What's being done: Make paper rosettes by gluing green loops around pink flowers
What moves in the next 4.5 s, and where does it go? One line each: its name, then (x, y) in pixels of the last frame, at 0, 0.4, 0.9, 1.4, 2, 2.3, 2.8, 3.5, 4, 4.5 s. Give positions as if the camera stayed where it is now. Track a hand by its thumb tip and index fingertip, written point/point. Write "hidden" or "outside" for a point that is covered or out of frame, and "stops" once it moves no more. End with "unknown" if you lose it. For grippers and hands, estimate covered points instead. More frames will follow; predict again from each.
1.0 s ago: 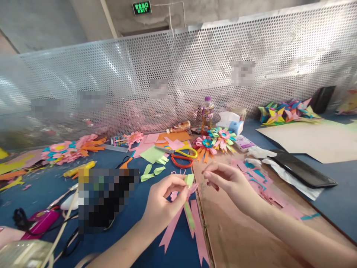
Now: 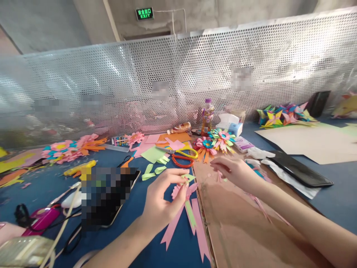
green paper loop: (189, 178) (199, 189) (198, 190) (199, 189) (200, 190) stops
left hand: (183, 187)/(187, 186) (191, 196)/(197, 196) (191, 195)/(196, 192) (192, 197)/(195, 192) (194, 196)/(198, 195) stops
right hand: (216, 166)/(212, 167) (212, 193)/(207, 181) (206, 193)/(204, 184) (207, 193)/(205, 188) (206, 191)/(207, 191) (207, 191)/(208, 191) (207, 191)/(208, 191) (209, 192)/(210, 191) stops

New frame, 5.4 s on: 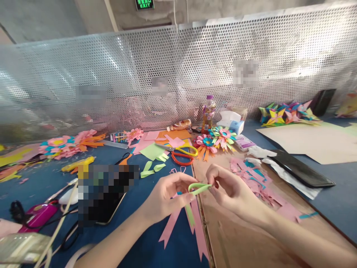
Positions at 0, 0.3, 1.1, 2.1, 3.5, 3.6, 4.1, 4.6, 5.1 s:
green paper loop: (199, 188) (198, 189) (198, 194) (198, 195) (197, 194) (198, 194) (198, 196) (199, 195) (198, 189)
left hand: (194, 194)/(198, 185) (193, 195)/(199, 184) (197, 202)/(200, 191) (196, 201)/(200, 192) (194, 200)/(199, 191) (195, 201)/(200, 192) (197, 202)/(201, 193) (196, 202)/(201, 193) (195, 198)/(200, 185)
right hand: (210, 188)/(213, 189) (210, 189)/(213, 189) (210, 193)/(211, 191) (208, 196)/(210, 195) (207, 194)/(210, 194) (207, 194)/(210, 193) (208, 193)/(212, 194) (208, 194)/(213, 196) (210, 185)/(205, 181)

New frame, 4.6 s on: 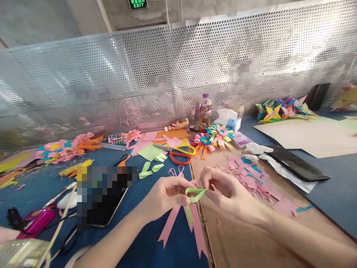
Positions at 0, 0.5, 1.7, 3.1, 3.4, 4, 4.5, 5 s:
green paper loop: (196, 194) (195, 188) (196, 181) (196, 179) (198, 182) (198, 181) (198, 181) (197, 185)
left hand: (192, 201)/(197, 192) (192, 197)/(196, 184) (186, 186)/(196, 179) (184, 184)/(194, 177) (185, 186)/(197, 179) (183, 186)/(196, 179) (184, 186)/(198, 179) (191, 181)/(192, 173)
right hand: (205, 193)/(209, 194) (207, 184)/(202, 180) (200, 189)/(199, 175) (199, 189)/(198, 175) (199, 188)/(199, 179) (197, 193)/(198, 174) (199, 187)/(199, 182) (200, 191)/(200, 186)

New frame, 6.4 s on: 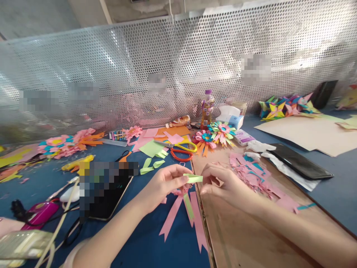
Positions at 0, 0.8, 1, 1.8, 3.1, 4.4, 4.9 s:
green paper loop: (194, 179) (196, 185) (196, 184) (196, 185) (198, 195) (170, 158) (151, 178)
left hand: (190, 177)/(191, 176) (193, 185)/(197, 181) (191, 181)/(195, 180) (193, 184)/(197, 181) (194, 189)/(198, 186) (143, 144)/(146, 144) (136, 149)/(136, 148)
right hand: (200, 190)/(203, 187) (198, 199)/(203, 200) (198, 203)/(203, 200) (198, 199)/(204, 199) (200, 200)/(209, 200) (180, 156)/(175, 160) (155, 175)/(154, 177)

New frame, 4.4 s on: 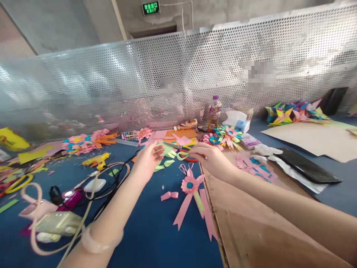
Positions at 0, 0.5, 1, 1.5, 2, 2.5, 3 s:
green paper loop: (182, 156) (163, 175) hidden hidden hidden hidden hidden
pink paper loop: (174, 195) (174, 195) (174, 196) (169, 191) (165, 186) hidden hidden
left hand: (158, 143)/(160, 143) (150, 148)/(150, 147) (178, 194)/(179, 183) (178, 193)/(176, 188) (175, 179)/(172, 176) (180, 169)/(178, 172) (186, 169)/(185, 173)
right hand: (192, 154)/(187, 158) (167, 172)/(166, 174) (188, 161)/(187, 166) (198, 171)/(196, 177) (200, 183)/(196, 182) (205, 184)/(202, 184) (205, 173)/(205, 181)

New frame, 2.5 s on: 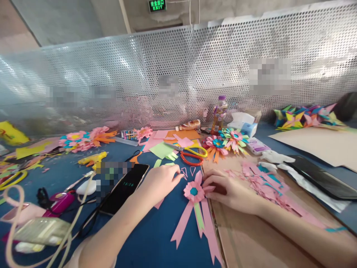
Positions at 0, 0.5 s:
left hand: (181, 174)/(178, 178) (187, 175)/(185, 179)
right hand: (208, 193)/(204, 193) (209, 181)/(208, 189)

